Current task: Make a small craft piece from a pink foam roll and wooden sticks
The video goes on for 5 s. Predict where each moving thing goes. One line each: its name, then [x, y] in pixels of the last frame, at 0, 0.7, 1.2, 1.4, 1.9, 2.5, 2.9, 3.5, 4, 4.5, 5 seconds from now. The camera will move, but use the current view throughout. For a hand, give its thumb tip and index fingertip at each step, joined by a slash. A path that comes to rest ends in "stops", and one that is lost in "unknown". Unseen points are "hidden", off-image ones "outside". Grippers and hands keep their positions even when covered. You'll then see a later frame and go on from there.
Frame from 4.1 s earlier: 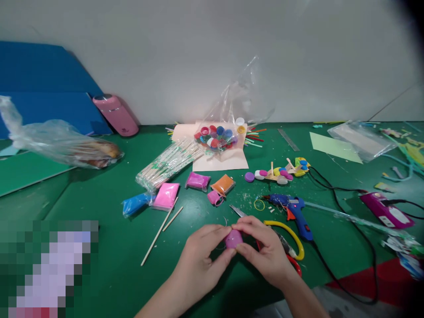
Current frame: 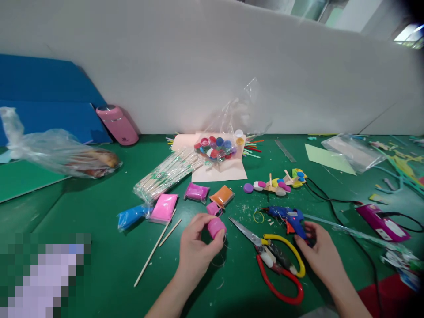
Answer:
pink foam roll: [216, 228] [216, 233] [216, 234] [216, 234] stops
blue hot glue gun: [291, 219] [284, 221] [270, 240] stops
left hand: [217, 227]/[216, 222] [215, 232]/[215, 223] [216, 234]/[217, 223] [215, 236]/[218, 225] [216, 235]/[217, 224] stops
right hand: [291, 231]/[298, 220] [285, 243]/[280, 238] [273, 262]/[263, 242] [271, 265]/[260, 243] [274, 263]/[265, 247] [273, 261]/[263, 244] [272, 261]/[262, 242] [274, 261]/[263, 242] [274, 260]/[263, 241] [274, 259]/[266, 244] [272, 260]/[263, 242]

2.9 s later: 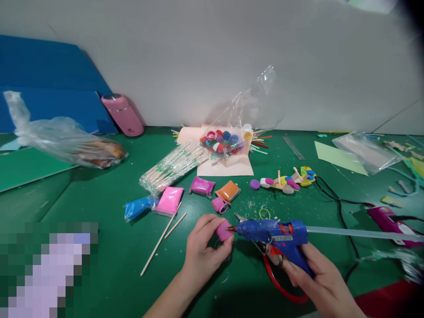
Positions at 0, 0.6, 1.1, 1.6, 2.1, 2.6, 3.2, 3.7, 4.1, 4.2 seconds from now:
right hand: [281, 260]/[270, 239] [282, 259]/[271, 239] [282, 258]/[271, 238] [284, 258]/[275, 242] [281, 258]/[271, 240] [281, 260]/[271, 242] [276, 259]/[266, 245] [286, 259]/[276, 236] [286, 259]/[275, 237] [288, 257]/[279, 235]

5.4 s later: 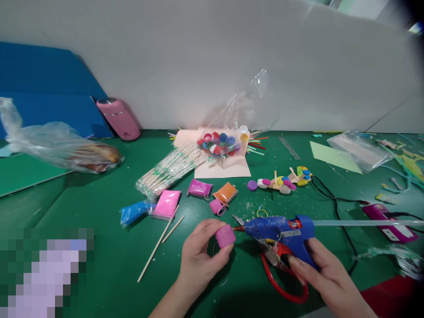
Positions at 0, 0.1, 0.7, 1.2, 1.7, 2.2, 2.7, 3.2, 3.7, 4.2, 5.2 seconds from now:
pink foam roll: [225, 236] [224, 235] [220, 230] [219, 232] [220, 233] [221, 234] [220, 235] [221, 235] [221, 235] [221, 234] [211, 223]
blue hot glue gun: [286, 232] [286, 232] [291, 228] [273, 240] [272, 239] [269, 240] [266, 240] [267, 241] [270, 239] [276, 235] [295, 212]
left hand: [223, 242]/[225, 224] [223, 241]/[224, 224] [219, 231]/[220, 221] [215, 234]/[221, 223] [216, 234]/[221, 225] [217, 236]/[222, 226] [217, 236]/[223, 226] [217, 235]/[222, 226] [218, 235]/[223, 225] [220, 234]/[222, 226] [203, 214]/[210, 221]
right hand: [285, 254]/[280, 239] [287, 253]/[283, 238] [288, 251]/[282, 234] [273, 264]/[262, 239] [273, 261]/[262, 241] [270, 257]/[261, 242] [268, 257]/[260, 244] [271, 257]/[261, 245] [270, 259]/[262, 245] [277, 255]/[271, 248] [295, 221]/[294, 218]

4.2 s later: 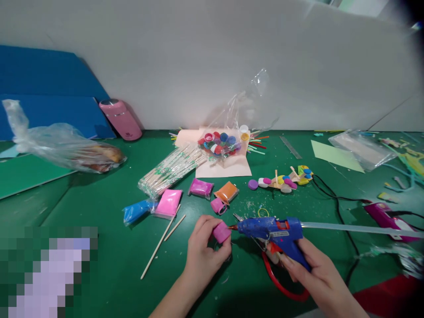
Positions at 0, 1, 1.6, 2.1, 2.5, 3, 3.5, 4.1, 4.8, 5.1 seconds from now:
pink foam roll: [222, 232] [213, 221] [242, 257] [242, 258] [242, 261] [241, 259] [242, 253] [242, 251] [248, 248] [248, 250]
blue hot glue gun: [277, 233] [296, 210] [302, 213] stops
left hand: [221, 232]/[223, 224] [205, 212]/[211, 219] [238, 268]/[243, 242] [234, 271]/[242, 243] [235, 272]/[244, 245] [234, 271]/[243, 244] [233, 261]/[243, 240] [231, 259]/[242, 238] [242, 254]/[249, 240] [242, 258]/[251, 244]
right hand: [277, 252]/[272, 246] [297, 220]/[296, 216] [244, 276]/[236, 236] [242, 270]/[236, 239] [243, 272]/[237, 242] [242, 268]/[237, 241] [240, 261]/[235, 238] [240, 257]/[234, 237] [248, 247]/[236, 237] [249, 256]/[240, 237]

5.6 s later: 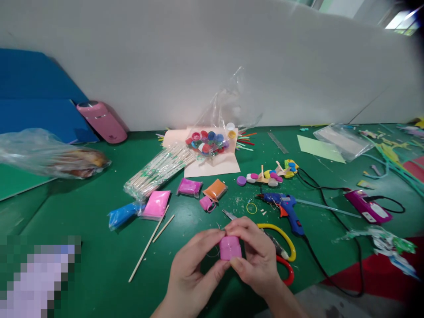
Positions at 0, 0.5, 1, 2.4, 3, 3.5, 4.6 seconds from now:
pink foam roll: [230, 248] [229, 248] [229, 249] [222, 250] [216, 240] [218, 237] [206, 244]
left hand: [222, 257]/[223, 236] [222, 257]/[224, 235] [223, 258]/[225, 237] [212, 260]/[216, 239] [208, 248]/[210, 236] [217, 244]/[213, 233] [198, 250]/[201, 237]
right hand: [226, 256]/[222, 235] [224, 256]/[220, 235] [224, 256]/[220, 236] [215, 259]/[210, 241] [211, 247]/[207, 238] [222, 226]/[201, 237] [212, 247]/[212, 221]

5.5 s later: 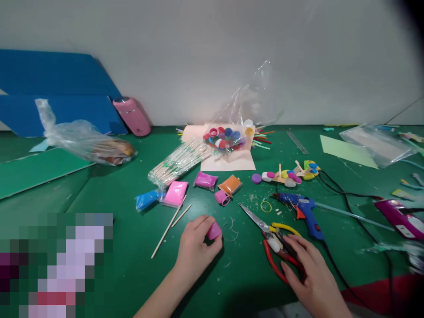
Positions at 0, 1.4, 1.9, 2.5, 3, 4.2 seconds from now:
pink foam roll: [214, 231] [223, 233] [226, 239] [228, 250] [228, 263] [228, 256]
red and yellow handled scissors: [274, 238] [280, 224] stops
left hand: [212, 230]/[214, 225] [220, 231]/[222, 231] [224, 236]/[230, 245] [226, 253]/[234, 254] [224, 277]/[231, 257] [230, 273]/[232, 235]
right hand: [283, 257]/[279, 236] [224, 241]/[215, 220] [224, 251]/[222, 226] [226, 269]/[222, 241] [231, 293]/[222, 248] [230, 273]/[223, 241]

